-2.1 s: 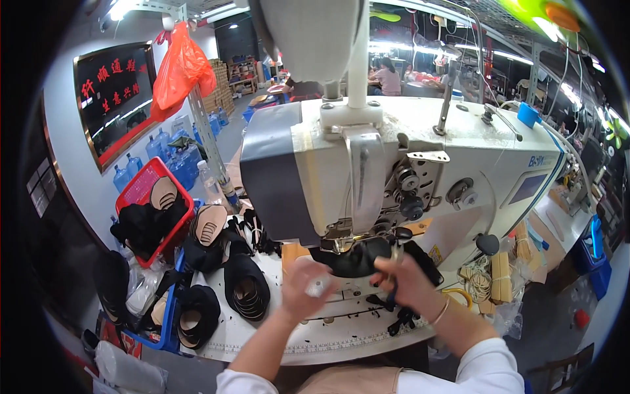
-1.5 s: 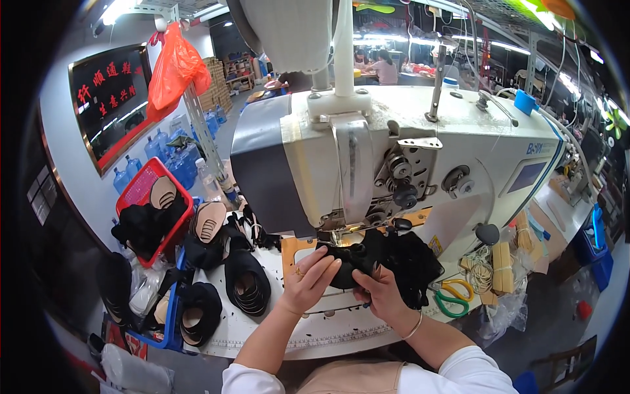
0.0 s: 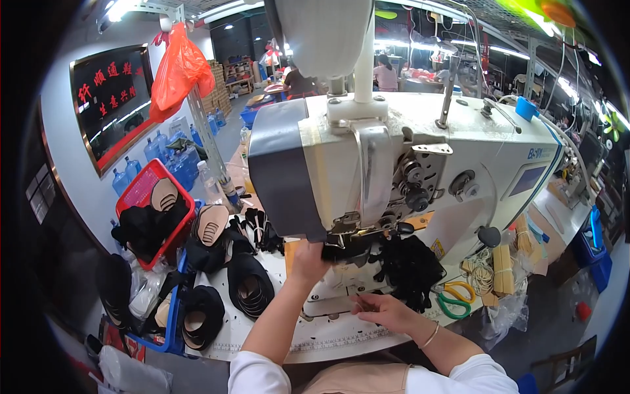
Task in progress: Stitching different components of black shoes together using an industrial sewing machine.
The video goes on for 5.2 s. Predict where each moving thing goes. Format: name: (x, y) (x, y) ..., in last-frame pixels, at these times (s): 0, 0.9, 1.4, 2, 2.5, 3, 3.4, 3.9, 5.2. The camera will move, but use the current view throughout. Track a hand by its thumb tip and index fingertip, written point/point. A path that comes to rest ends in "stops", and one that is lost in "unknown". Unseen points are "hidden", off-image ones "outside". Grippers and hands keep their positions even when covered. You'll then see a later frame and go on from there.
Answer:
black shoe upper with tan lining: (345, 250) (291, 294) (292, 295) (294, 295) (294, 302) (286, 312) (194, 322) (200, 307) (200, 307)
black shoe upper with tan lining: (250, 283) (250, 283) (250, 283) (250, 283) (250, 283) (250, 283) (250, 283) (250, 283) (329, 316)
metal thread snips: (362, 301) (306, 301) (310, 300) (303, 301) (308, 300) (305, 308) (318, 316) (391, 301) (373, 299)
small black fabric bow: hidden hidden hidden hidden hidden hidden hidden (380, 294) (355, 306)
left hand: (325, 249)/(326, 234) (267, 295)/(275, 289) unknown
right hand: (359, 314)/(351, 299) (312, 309)/(312, 295) (317, 309)/(316, 297) (311, 303)/(311, 293) (313, 309)/(311, 298) (308, 316)/(307, 306) (330, 319)/(327, 309) (396, 310)/(394, 304) (354, 306)/(358, 309)

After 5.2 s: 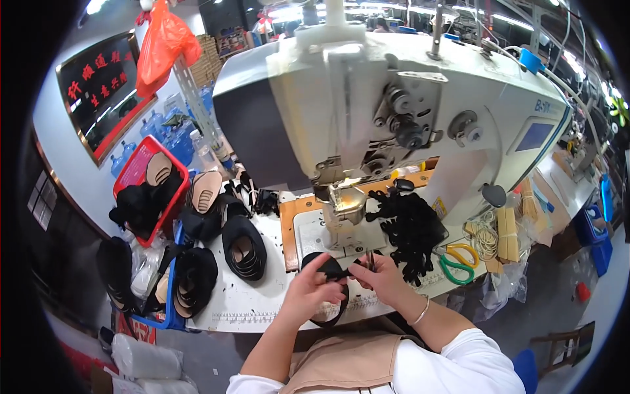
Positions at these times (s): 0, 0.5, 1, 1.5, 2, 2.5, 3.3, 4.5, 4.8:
black shoe upper with tan lining: (326, 281) (337, 278) (343, 283) (340, 280) (341, 279) (342, 277) (342, 231) (345, 223) (346, 221)
metal thread snips: (371, 261) (364, 259) (383, 266) (377, 272) (371, 279) (371, 262) hidden hidden (383, 235)
small black fabric bow: (352, 269) (345, 265) (350, 274) (342, 276) (340, 280) (344, 278) hidden hidden hidden
left hand: (338, 286)/(327, 255) (328, 289)/(320, 290) (335, 282)/(340, 280) (326, 272)/(336, 276) (324, 271)/(337, 277) (338, 284)/(336, 277) (324, 204)/(326, 199) (314, 187)/(306, 171) (327, 243)/(338, 231)
right hand: (352, 269)/(356, 272) (356, 261)/(357, 265) (366, 266)/(369, 268) (359, 272)/(367, 271) (353, 281)/(367, 278) (353, 270)/(362, 259) (349, 198)/(349, 190) (376, 192)/(381, 194) (361, 246)/(367, 245)

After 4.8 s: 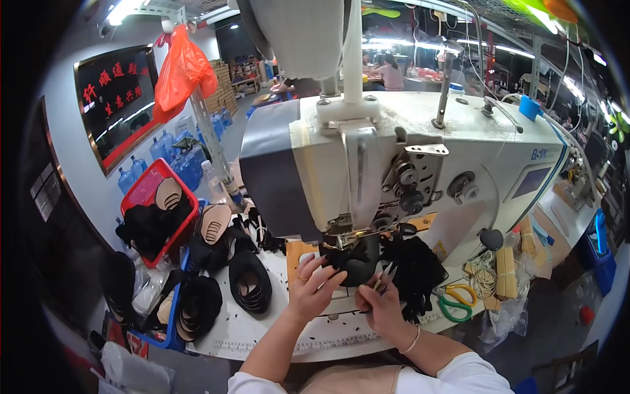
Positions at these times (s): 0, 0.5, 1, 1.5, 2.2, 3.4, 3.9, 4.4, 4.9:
black shoe upper with tan lining: (350, 264) (352, 266) (354, 260) (350, 257) (303, 260) (284, 294) (283, 302) (283, 308) (196, 311)
metal thread snips: (385, 277) (388, 249) (389, 244) (387, 238) (324, 298) (295, 294) (297, 297) (295, 303) (312, 321)
left hand: (331, 283)/(343, 273) (333, 275)/(345, 267) (324, 267)/(338, 255) (325, 264)/(336, 253) (286, 241)/(289, 245) (270, 288)/(280, 285) (270, 295)/(280, 291) (271, 302)/(280, 297) (211, 310)/(194, 300)
right hand: (364, 286)/(369, 286) (367, 256)/(372, 261) (367, 252)/(376, 257) (364, 239)/(372, 249) (337, 299)/(333, 288) (301, 299)/(306, 291) (302, 304)/(306, 297) (302, 311)/(304, 302) (321, 326)/(319, 315)

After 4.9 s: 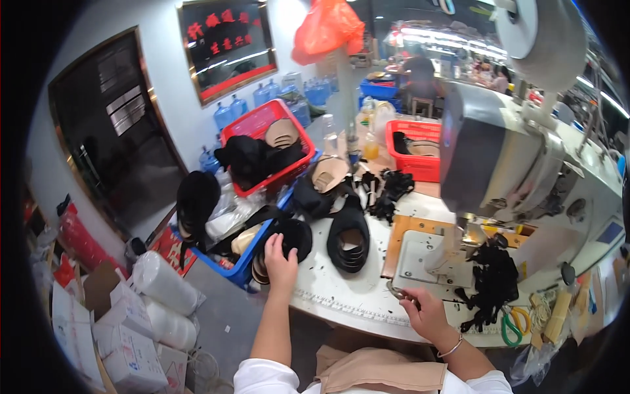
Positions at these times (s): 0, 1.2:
black shoe upper with tan lining: (285, 246) (300, 241)
black shoe upper with tan lining: (348, 237) (385, 276)
metal thread snips: (399, 293) (459, 291)
left hand: (294, 250)/(281, 235) (377, 319)/(378, 314)
right hand: (404, 300)/(408, 290) (463, 299)/(469, 286)

